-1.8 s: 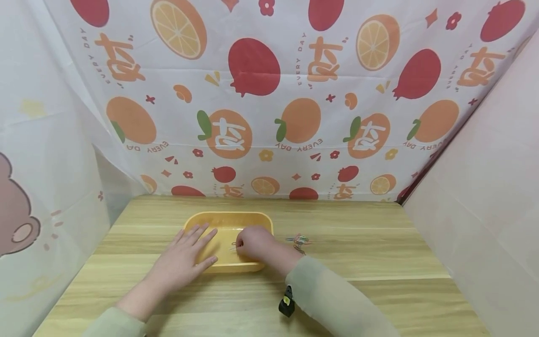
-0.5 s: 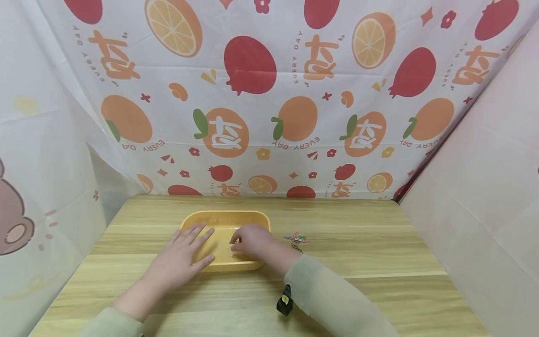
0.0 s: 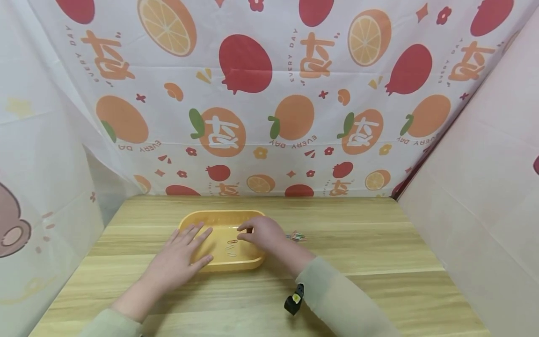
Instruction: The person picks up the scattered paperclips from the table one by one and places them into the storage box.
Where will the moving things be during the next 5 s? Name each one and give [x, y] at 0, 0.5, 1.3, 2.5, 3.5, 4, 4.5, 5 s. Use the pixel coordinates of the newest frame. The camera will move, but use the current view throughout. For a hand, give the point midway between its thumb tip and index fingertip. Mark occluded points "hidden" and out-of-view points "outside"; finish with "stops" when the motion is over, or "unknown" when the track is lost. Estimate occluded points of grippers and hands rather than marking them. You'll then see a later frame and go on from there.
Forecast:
right hand: [223, 236] [246, 226] [290, 236] [290, 239] [290, 242] [292, 244] stops

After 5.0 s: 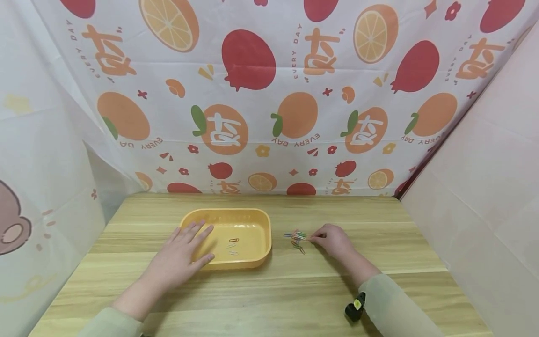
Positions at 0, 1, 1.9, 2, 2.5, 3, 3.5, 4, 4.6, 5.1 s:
coral pink paperclip: [306, 238] [292, 226] [248, 223] [244, 223] [235, 230] [228, 245] [225, 251] stops
right hand: [296, 241] [278, 228] [235, 224] [231, 225] [221, 233] [214, 251] [211, 255] [210, 251] [217, 238] [238, 229]

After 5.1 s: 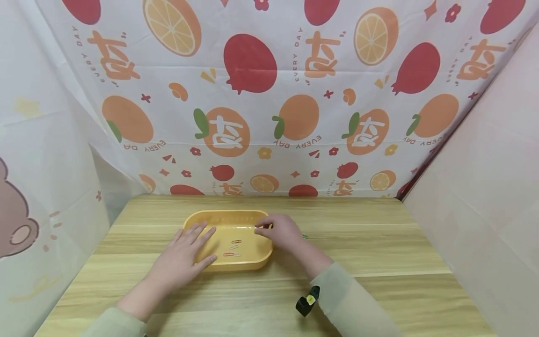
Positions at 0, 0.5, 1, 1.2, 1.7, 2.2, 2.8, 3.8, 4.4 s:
right hand: [240, 231] [266, 233] [288, 245] [292, 245] [290, 248] [284, 250] [284, 250] [283, 249] [284, 244]

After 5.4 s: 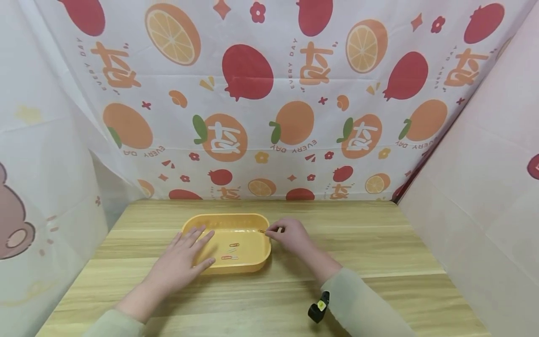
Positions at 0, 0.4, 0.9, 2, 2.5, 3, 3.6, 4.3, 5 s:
red paperclip: [263, 231] [241, 233] [232, 239] [224, 252] stops
right hand: [251, 235] [230, 237] [221, 243] [213, 254] [210, 251] [212, 242] [232, 234] [264, 242] [286, 251]

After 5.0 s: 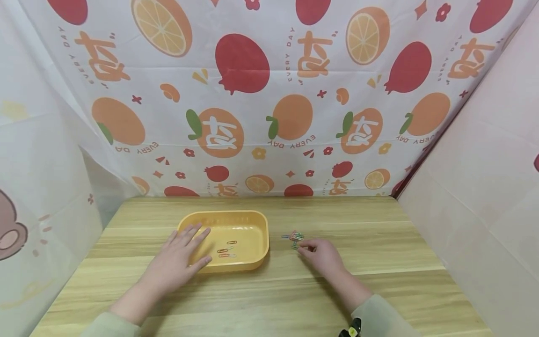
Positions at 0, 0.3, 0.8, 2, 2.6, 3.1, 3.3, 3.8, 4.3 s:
right hand: [284, 249] [285, 251] [286, 255] [289, 255] [291, 258] [291, 259] [291, 260] [286, 257] [287, 256]

